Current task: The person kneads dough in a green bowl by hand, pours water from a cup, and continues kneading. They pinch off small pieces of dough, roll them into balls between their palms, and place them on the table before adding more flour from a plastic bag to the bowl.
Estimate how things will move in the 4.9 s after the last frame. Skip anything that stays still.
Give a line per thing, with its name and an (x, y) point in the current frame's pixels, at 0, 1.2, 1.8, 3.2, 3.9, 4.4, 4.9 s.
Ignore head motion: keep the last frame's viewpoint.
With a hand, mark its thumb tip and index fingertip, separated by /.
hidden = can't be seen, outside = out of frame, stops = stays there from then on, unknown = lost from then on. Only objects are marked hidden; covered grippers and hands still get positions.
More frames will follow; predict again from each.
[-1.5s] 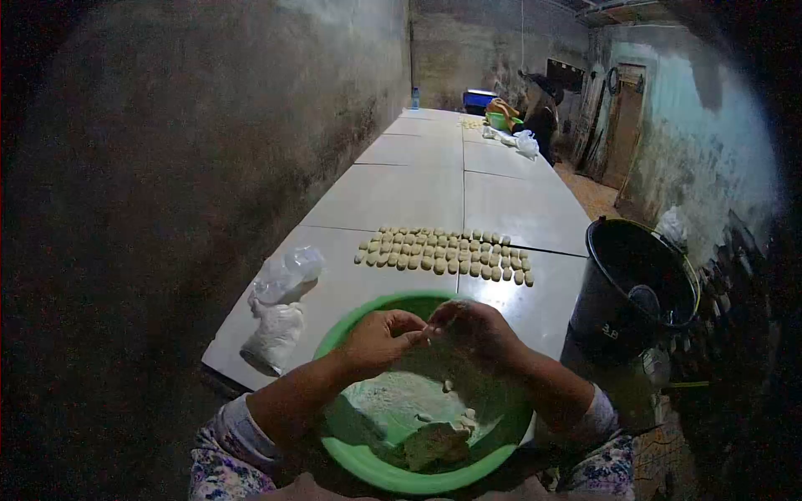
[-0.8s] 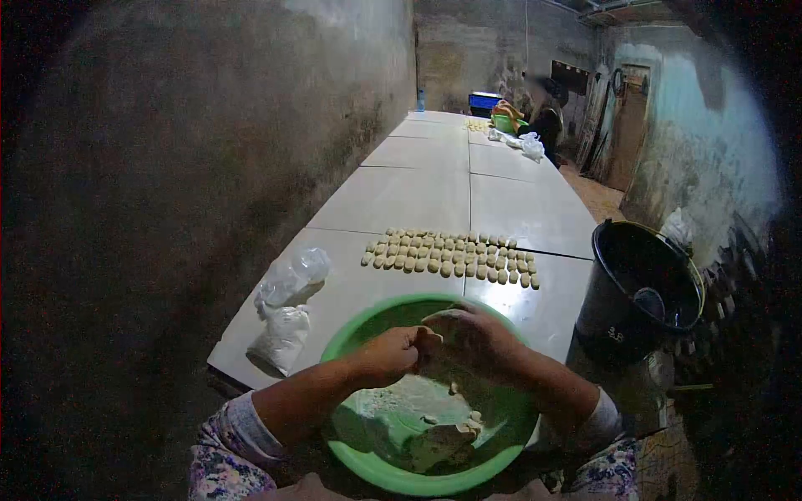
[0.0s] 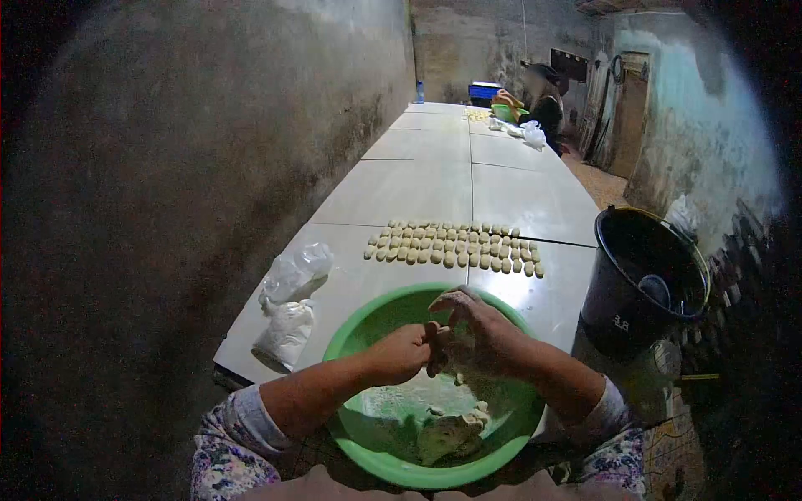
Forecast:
left hand: (449, 336)/(445, 356) (446, 335)/(447, 335) (447, 326)/(450, 334) (451, 337)/(447, 352) (439, 311)/(451, 333) (442, 312)/(447, 320) (448, 321)/(454, 336)
right hand: (440, 356)/(436, 307) (453, 333)/(449, 323) (451, 326)/(452, 324) (445, 318)/(451, 325) (451, 314)/(443, 307) (452, 327)/(447, 306) (450, 309)/(449, 319)

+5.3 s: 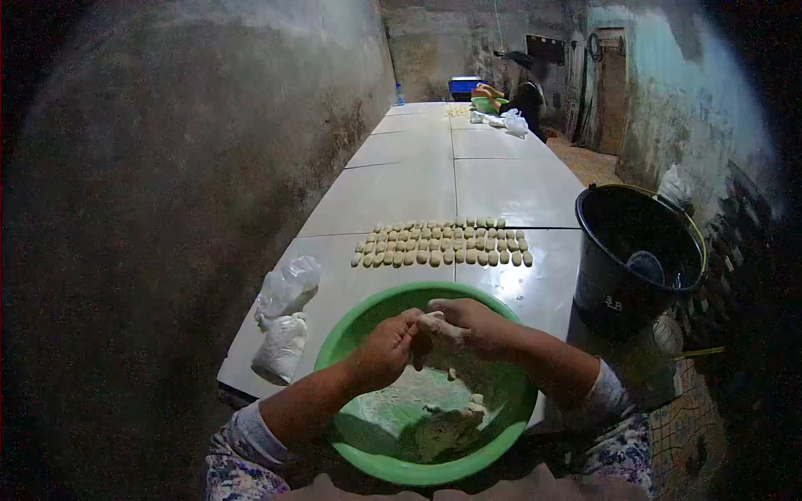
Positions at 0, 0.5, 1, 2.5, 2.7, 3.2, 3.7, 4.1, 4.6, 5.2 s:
small oval dough piece: (424, 322) (427, 317) (424, 320) (426, 323) (411, 294) (353, 209) (363, 238) (367, 239) (364, 235) (357, 226)
large dough lump: (447, 432) (447, 432) (447, 432) (447, 432) (447, 432) (447, 432) (447, 432) (447, 432) (422, 394) (423, 362)
left hand: (423, 317)/(427, 335) (421, 318)/(431, 333) (410, 311)/(429, 337) (428, 327)/(435, 328) (400, 305)/(410, 300) (357, 209)/(353, 210) (362, 234)/(356, 234) (365, 231)/(360, 230) (374, 220)/(376, 216) (427, 332)/(439, 325)
right hand: (427, 309)/(433, 323) (433, 291)/(423, 323) (431, 292)/(420, 320) (428, 309)/(424, 317) (433, 297)/(435, 295) (438, 402)/(421, 385) (429, 387)/(429, 386) (434, 391)/(428, 382) (443, 362)/(444, 347) (429, 367)/(418, 364)

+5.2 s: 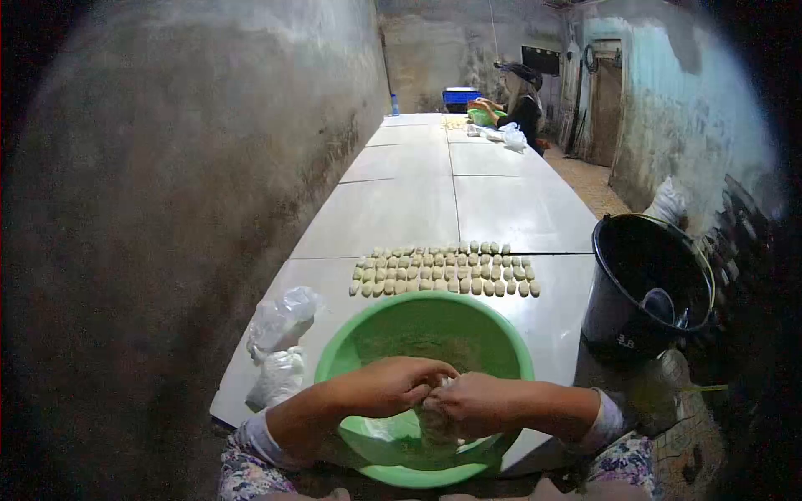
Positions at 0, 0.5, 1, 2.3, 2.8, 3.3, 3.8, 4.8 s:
large dough lump: (437, 417) (415, 415) (410, 409) (414, 416) stops
left hand: (442, 385)/(453, 375) (426, 396)/(446, 347) (425, 385)/(421, 383) (424, 396)/(429, 392) (421, 408)/(424, 397) (425, 414)/(424, 387) (422, 401)/(419, 395) (423, 383)/(426, 380)
right hand: (442, 417)/(430, 414) (433, 381)/(422, 370) (444, 366)/(436, 352) (443, 400)/(434, 390) (453, 406)/(441, 392) (445, 393)/(432, 383) (453, 379)/(447, 368) (451, 361)/(448, 359)

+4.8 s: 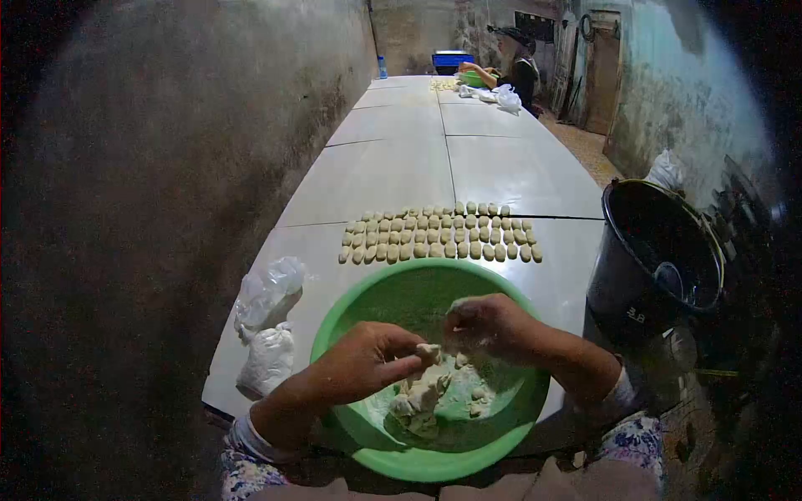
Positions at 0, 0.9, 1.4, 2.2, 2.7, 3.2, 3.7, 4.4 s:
left hand: (424, 365)/(427, 360) (426, 365)/(425, 362) (423, 396)/(434, 382) (425, 353)/(425, 339) (427, 359)/(426, 341) (427, 360)/(428, 344) (428, 360)/(427, 340) (427, 362)/(427, 348)
right hand: (454, 337)/(450, 334) (445, 362)/(439, 350) (455, 330)/(442, 317) (454, 330)/(445, 329) (453, 330)/(448, 327) (451, 318)/(472, 341) (452, 327)/(448, 332) (450, 331)/(442, 324)

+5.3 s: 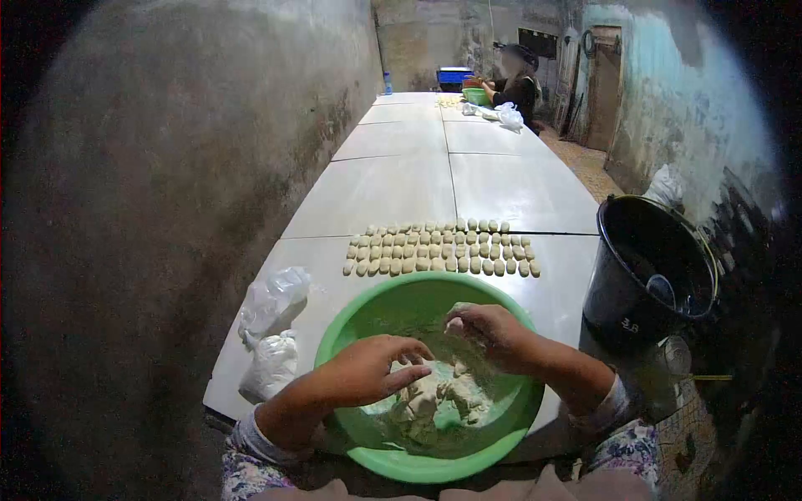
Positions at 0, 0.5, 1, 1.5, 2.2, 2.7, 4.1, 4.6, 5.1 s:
small oval dough piece: (459, 327) (451, 342) (448, 345) (436, 341) (434, 355) (426, 356) (423, 358) (424, 359) (443, 357)
left hand: (426, 370)/(424, 357) (427, 370)/(425, 357) (425, 371)/(423, 358) (425, 373)/(420, 360) (426, 367)/(431, 357) (419, 361)/(427, 355) (427, 364)/(432, 302) (420, 347)/(428, 304) (426, 360)/(431, 304)
right hand: (446, 328)/(445, 324) (443, 346)/(447, 341) (454, 356)/(438, 344) (442, 350)/(427, 337) (451, 351)/(429, 339) (434, 364)/(441, 343) (433, 375)/(416, 340) (441, 373)/(425, 352) (450, 353)/(441, 339)

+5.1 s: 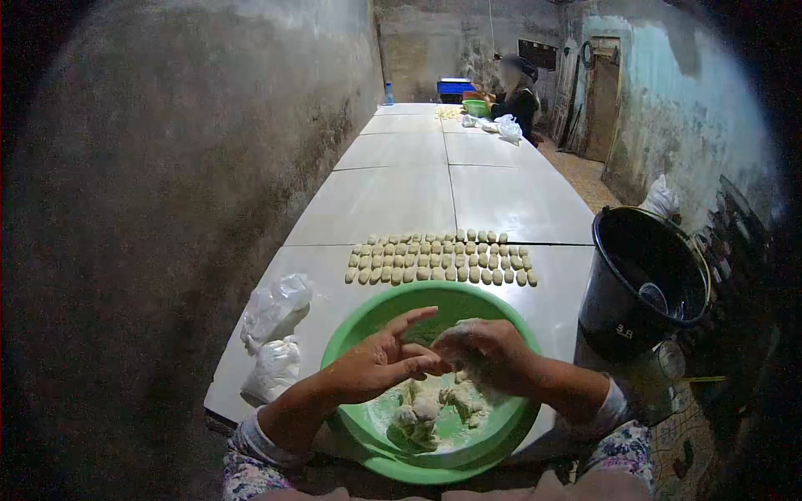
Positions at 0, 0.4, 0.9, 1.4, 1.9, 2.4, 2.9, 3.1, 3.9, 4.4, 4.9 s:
small oval dough piece: (445, 359) (434, 359) (424, 377) (434, 373) hidden hidden hidden hidden (464, 314) (463, 294) (452, 293)
left hand: (429, 362)/(433, 310) (430, 359)/(432, 343) (425, 386)/(430, 378) (433, 375)/(443, 369) (480, 272)/(497, 291) (462, 306)/(458, 229) (414, 288)/(485, 275) (470, 289)/(490, 285) (431, 263)/(494, 281) (455, 294)/(466, 290) (448, 293)/(450, 316)
right hand: (452, 355)/(443, 342) (447, 368)/(435, 350) (442, 391)/(423, 365) (444, 375)/(456, 354) (489, 225)/(486, 186) (464, 332)/(438, 236) (446, 302)/(457, 204) (420, 354)/(409, 257) (490, 319)/(472, 299) (470, 298)/(464, 263) (471, 295)/(461, 280)

